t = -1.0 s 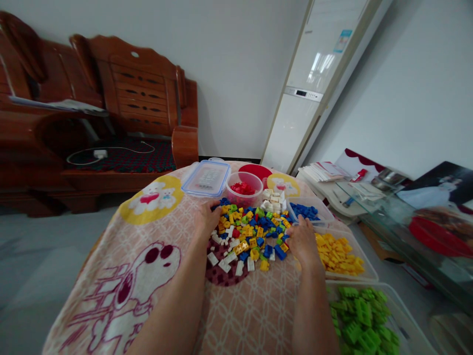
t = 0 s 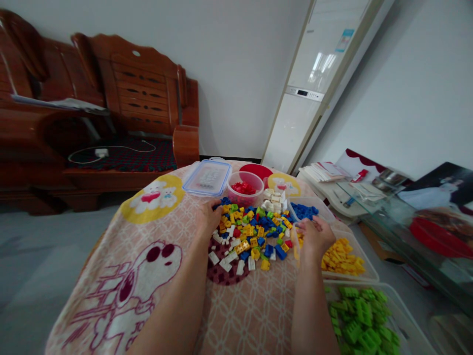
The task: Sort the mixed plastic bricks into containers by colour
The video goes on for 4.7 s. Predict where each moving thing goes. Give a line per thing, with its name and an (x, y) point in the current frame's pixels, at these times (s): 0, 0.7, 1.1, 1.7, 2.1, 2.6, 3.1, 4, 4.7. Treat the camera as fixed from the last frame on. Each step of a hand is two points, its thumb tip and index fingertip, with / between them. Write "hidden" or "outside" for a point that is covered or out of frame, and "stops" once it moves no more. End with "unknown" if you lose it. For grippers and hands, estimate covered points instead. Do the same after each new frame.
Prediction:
blue plastic brick: (281, 252) (281, 252) (277, 245) (308, 217) hidden hidden hidden hidden hidden
blue plastic brick: hidden hidden hidden (261, 241) (261, 241) (260, 241) (265, 229) hidden hidden
right hand: (306, 216)/(312, 215) (283, 246)/(277, 242) (278, 238)/(271, 237) (305, 217)/(310, 214) (302, 217)/(306, 211) (261, 243)/(259, 239) (263, 229)/(266, 231) (309, 215)/(318, 211) (299, 217)/(297, 211)

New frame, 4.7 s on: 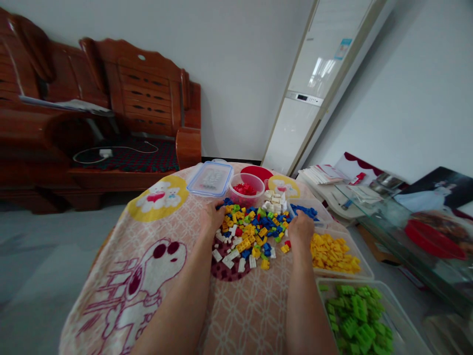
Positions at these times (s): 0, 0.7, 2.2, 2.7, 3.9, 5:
right hand: (298, 217)/(297, 212) (303, 209)/(299, 205) (281, 221)/(277, 222) (265, 248)/(266, 246) (267, 227)/(267, 234) (258, 240)/(251, 242)

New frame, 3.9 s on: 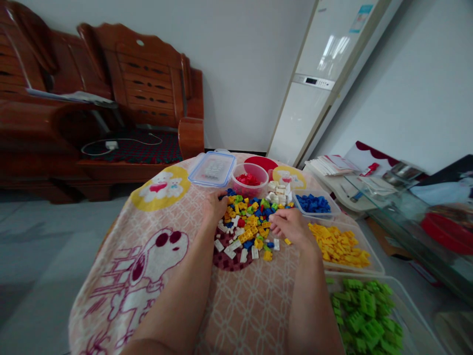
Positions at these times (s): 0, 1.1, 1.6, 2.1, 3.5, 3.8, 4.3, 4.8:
right hand: (271, 217)/(270, 225) (261, 231)/(254, 233) (255, 227)/(252, 225) (298, 203)/(301, 202) (253, 238)/(252, 237) (281, 208)/(283, 209) (300, 206)/(301, 205) (278, 229)/(275, 233)

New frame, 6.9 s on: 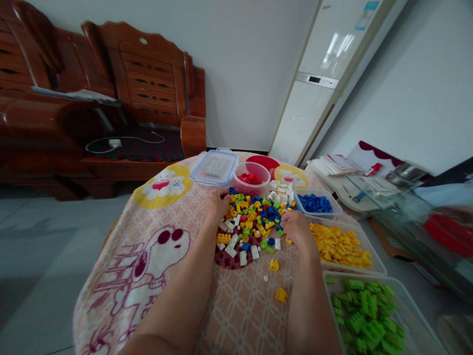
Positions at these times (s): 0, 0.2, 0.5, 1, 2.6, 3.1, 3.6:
right hand: (285, 222)/(281, 223) (290, 219)/(284, 221) (285, 222)/(282, 220) (284, 219)/(281, 216) (267, 229)/(264, 227) (269, 225)/(269, 228) (311, 206)/(315, 202)

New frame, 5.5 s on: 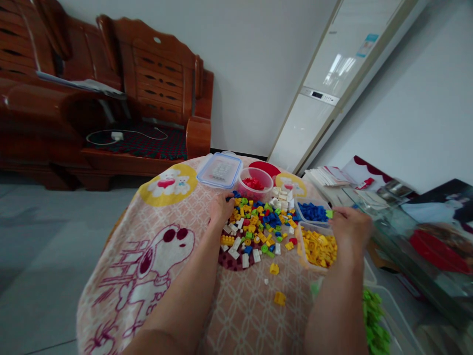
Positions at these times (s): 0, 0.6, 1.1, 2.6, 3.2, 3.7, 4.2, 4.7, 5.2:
right hand: (335, 214)/(330, 210) (349, 257)/(340, 252) (284, 230)/(280, 232) (270, 247)/(276, 251) (271, 245)/(268, 247) (304, 211)/(305, 208) (309, 215)/(322, 208) (278, 219)/(276, 220) (245, 254)/(250, 252)

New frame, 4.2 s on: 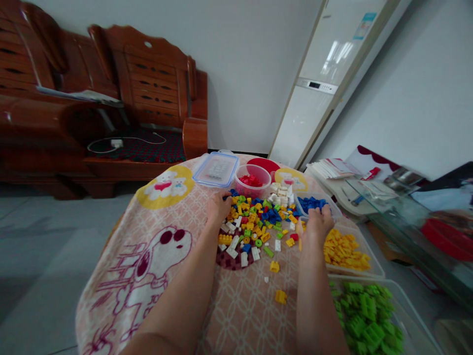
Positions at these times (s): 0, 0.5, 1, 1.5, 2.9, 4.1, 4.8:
blue plastic brick: (247, 248) (247, 248) (246, 245) (263, 229) hidden hidden hidden
right hand: (310, 210)/(324, 202) (276, 215)/(275, 216) (244, 253)/(249, 251) (262, 228)/(263, 234) (277, 218)/(273, 211) (304, 208)/(307, 201) (272, 220)/(268, 213)

